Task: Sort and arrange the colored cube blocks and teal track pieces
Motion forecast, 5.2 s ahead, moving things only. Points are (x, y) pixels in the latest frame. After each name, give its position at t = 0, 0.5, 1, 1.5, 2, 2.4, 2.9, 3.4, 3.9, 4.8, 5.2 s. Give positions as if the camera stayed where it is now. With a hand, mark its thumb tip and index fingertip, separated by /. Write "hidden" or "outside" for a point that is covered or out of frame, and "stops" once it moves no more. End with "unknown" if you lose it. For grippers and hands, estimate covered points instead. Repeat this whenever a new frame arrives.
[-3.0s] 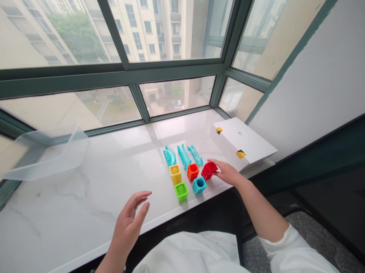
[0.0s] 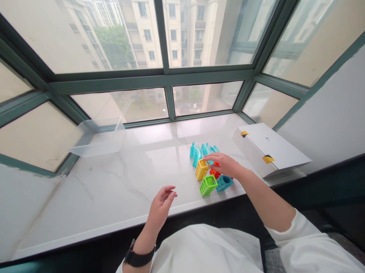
green cube block: (210, 183) (210, 183) (210, 183) (210, 183) (210, 183) (210, 183) (210, 183) (210, 183) (210, 183) (210, 183) (168, 188)
green cube block: (208, 186) (208, 186) (208, 186) (208, 186) (208, 186) (208, 186) (208, 186) (208, 186) (208, 186) (208, 186) (176, 185)
joined pair of green cubes: (204, 190) (204, 190) (204, 190) (204, 190) (204, 190) (204, 190) (204, 190) (204, 190) (204, 190) (204, 190) (189, 180)
left hand: (174, 192)/(174, 189) (163, 186)/(166, 187) (172, 190)/(174, 186) (174, 187)/(177, 184) (169, 161)/(172, 160) (173, 146)/(175, 146) (135, 137)/(136, 135) (171, 152)/(168, 154) (144, 137)/(147, 140) (172, 181)/(172, 177) (175, 193)/(173, 177)
right hand: (210, 166)/(202, 162) (212, 183)/(202, 170) (184, 200)/(174, 190) (182, 195)/(177, 185) (167, 204)/(164, 204) (148, 217)/(153, 214) (156, 220)/(157, 226) (145, 242)/(155, 242) (157, 229)/(155, 232) (211, 186)/(201, 177) (188, 188)/(184, 176)

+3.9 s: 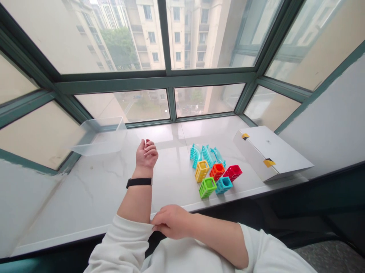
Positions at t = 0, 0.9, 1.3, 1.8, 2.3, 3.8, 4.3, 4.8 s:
green cube block: (209, 184) (209, 184) (165, 190) (156, 186) (159, 186) (151, 186) stops
green cube block: (206, 188) (206, 188) (173, 187) (162, 182) (163, 182) (158, 182) stops
joined pair of green cubes: (204, 193) (204, 193) (186, 183) (169, 176) stops
yellow cube block: (202, 166) (202, 166) (202, 166) (202, 166) (198, 175) (164, 203) (159, 202) (160, 200)
blue cube block stack: (224, 185) (224, 185) (224, 185) (224, 185) hidden (184, 186) (163, 188) (160, 190)
left hand: (145, 138)/(147, 141) (171, 183)/(170, 178) (174, 195)/(172, 179) (158, 189)/(157, 183) (162, 186)/(161, 180) (171, 205)/(169, 195) (168, 205)/(161, 186) (168, 201)/(163, 185)
right hand: (154, 230)/(152, 234) (210, 189)/(200, 180) (186, 190)/(183, 178) (191, 174)/(187, 165) (206, 175)/(195, 168) (201, 185)/(193, 174) (178, 186)/(173, 177) (169, 205)/(163, 181)

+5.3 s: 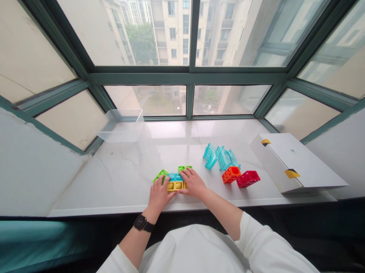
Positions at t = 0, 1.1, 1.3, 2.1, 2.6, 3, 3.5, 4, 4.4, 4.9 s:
green cube block: (157, 180) (177, 176) (187, 178) (174, 166) stops
green cube block: (163, 174) (183, 174) (193, 178) (205, 182) (204, 182) (203, 181) (202, 180) (205, 180) stops
yellow cube block: hidden hidden hidden (171, 188) (169, 188) (168, 189) (166, 190) (167, 183) (167, 178) (168, 171)
yellow cube block: (171, 186) (179, 186) (179, 186) (179, 186) (179, 186) (179, 187) (173, 193) (172, 195) (169, 194) (174, 170)
yellow cube block: (179, 186) (187, 186) stops
orange cube block stack: (231, 175) (231, 175) (231, 175) (231, 175) (231, 175) (231, 175) (231, 175) (229, 175) (209, 176) (179, 189)
left hand: (174, 190)/(169, 178) (176, 175)/(180, 174) (186, 178)/(189, 178) (174, 171)/(181, 165) (180, 188)/(179, 182) (175, 193)/(177, 185) (167, 195)/(173, 189) (168, 195)/(171, 191) (164, 193)/(167, 191) (169, 168)/(171, 167)
right hand: (178, 191)/(179, 172) (190, 189)/(191, 170) (195, 186)/(196, 170) (210, 183)/(209, 181) (207, 187)/(205, 179) (190, 188)/(191, 181) (195, 186)/(194, 178) (234, 174)/(226, 166) (215, 180)/(211, 171) (186, 192)/(182, 182)

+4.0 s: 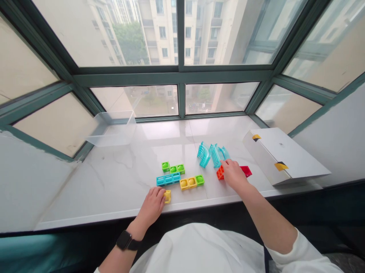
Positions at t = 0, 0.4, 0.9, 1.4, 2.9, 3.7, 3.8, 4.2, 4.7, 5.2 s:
yellow cube block: (162, 185) (162, 179) (162, 172) hidden hidden hidden hidden hidden (168, 171) (168, 174)
yellow cube block: (167, 196) (164, 195) (166, 172) (180, 158) (176, 157) stops
orange cube block stack: (221, 173) (201, 175) (173, 190) (173, 191) (175, 185) (177, 186) (177, 186) (174, 180) stops
orange cube block: hidden hidden hidden hidden hidden (165, 172) (170, 167) (179, 164) (177, 164) (175, 164)
left hand: (164, 197)/(167, 193) (159, 196)/(163, 193) (163, 170)/(165, 169) (178, 158)/(178, 161) (169, 190)/(172, 180) (162, 172)/(162, 167) (167, 169)/(167, 164) (177, 169)/(179, 160) (163, 187)/(161, 177) (155, 181)/(154, 171)
right hand: (227, 171)/(220, 164) (209, 178)/(204, 170) (181, 192)/(176, 183) (179, 194)/(175, 184) (189, 171)/(189, 165) (177, 191)/(171, 185) (176, 192)/(169, 186) (181, 177)/(180, 167) (170, 185)/(167, 173) (170, 184)/(167, 171)

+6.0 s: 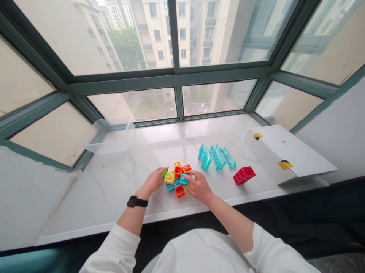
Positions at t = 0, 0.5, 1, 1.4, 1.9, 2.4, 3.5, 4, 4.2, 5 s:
green cube block: (164, 174) (151, 175) (176, 188) (178, 185) (178, 185) (178, 185) (178, 185) (178, 183) (175, 180) (175, 180)
green cube block: hidden hidden hidden (196, 183) (195, 184) (202, 184) (191, 182) (186, 179) stops
yellow cube block: (177, 165) (177, 165) (177, 165) (177, 165) (177, 165) (177, 165) (177, 165) (169, 165) (170, 165) hidden
yellow cube block: hidden hidden hidden (190, 184) (187, 184) (193, 182) (160, 179) stops
blue cube block: (185, 179) (184, 180) (185, 178) (183, 175) (183, 175) (183, 175) (183, 175) (182, 172) (177, 170) (177, 170)
orange cube block stack: (180, 191) (180, 191) (180, 191) (180, 191) (180, 191) (180, 191) (180, 191) (172, 190) stops
orange cube block: (187, 168) (187, 168) (187, 168) (187, 168) (187, 168) (187, 168) (187, 168) (179, 167) stops
orange cube block: (179, 171) (179, 171) (179, 171) (179, 171) (179, 171) (179, 171) (179, 171) (172, 168) stops
red cube block stack: (244, 175) (244, 175) (244, 175) (244, 175) (244, 175) (244, 175) (244, 175) (244, 175) (244, 175) (196, 191)
left hand: (162, 178)/(169, 169) (155, 176)/(151, 168) (174, 194)/(175, 184) (177, 192)/(170, 177) (175, 193)/(171, 179) (175, 193)/(164, 176) (156, 180)/(156, 176) (177, 190)/(172, 173) (176, 190)/(172, 173) (189, 204)/(186, 186)
right hand: (187, 187)/(185, 177) (184, 189)/(183, 175) (190, 182)/(185, 172) (191, 189)/(189, 177) (190, 189)/(189, 179) (194, 184)/(196, 177) (193, 186)/(192, 176) (193, 182)/(187, 173) (194, 180)/(188, 172) (203, 189)/(201, 182)

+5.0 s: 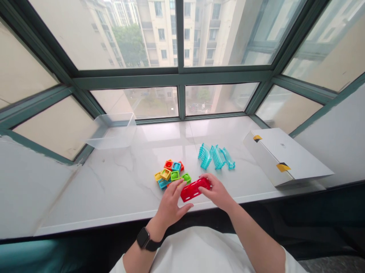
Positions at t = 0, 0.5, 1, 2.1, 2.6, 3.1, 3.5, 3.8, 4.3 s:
green cube block: (175, 175) (175, 175) (175, 175) (175, 175) (169, 178) (157, 183) stops
green cube block: (186, 178) (186, 178) (186, 178) (186, 181) (179, 182) (168, 187) (167, 186) stops
yellow cube block: (165, 174) (165, 174) (165, 174) (165, 174) (160, 173) (149, 178) stops
yellow cube block: (180, 186) (180, 186) (180, 186) (180, 186) (172, 185) (160, 190) hidden hidden hidden
yellow cube block: (159, 177) (159, 177) (159, 177) (159, 177) (156, 177) (143, 180) stops
blue cube block stack: (163, 184) (163, 184) (163, 184) (163, 184) (155, 186) (149, 187) stops
blue cube block: (177, 167) (177, 167) (177, 167) (177, 167) (173, 169) (163, 174) stops
orange cube block stack: (171, 188) (171, 188) (171, 188) (171, 188) (163, 189) (150, 195) stops
orange cube block: (181, 166) (181, 166) (181, 166) (181, 166) (176, 164) (167, 168) stops
orange cube block: (169, 165) (169, 165) (169, 165) (169, 165) (166, 166) (155, 169) stops
red cube block stack: (195, 189) (160, 181) (155, 178) (157, 195) (151, 196) (145, 197) (141, 198) stops
red cube block: (205, 183) (192, 167) (185, 171) (185, 173) (181, 173) (171, 178) stops
red cube block: hidden (163, 177) (158, 175) (162, 166) (159, 166) (150, 169) stops
left hand: (188, 201)/(185, 183) (160, 185)/(157, 174) (157, 182)/(153, 173) (163, 193)/(157, 181) (158, 180)/(156, 171) (145, 184)/(143, 176) (176, 172)/(175, 164) (201, 151)/(197, 155) (198, 153)/(201, 160)
right hand: (202, 187)/(200, 180) (188, 169)/(191, 163) (186, 171)/(185, 167) (184, 187)/(185, 169) (181, 188)/(181, 170) (179, 182)/(175, 170) (218, 144)/(219, 141) (218, 156)/(217, 152) (213, 163)/(207, 162)

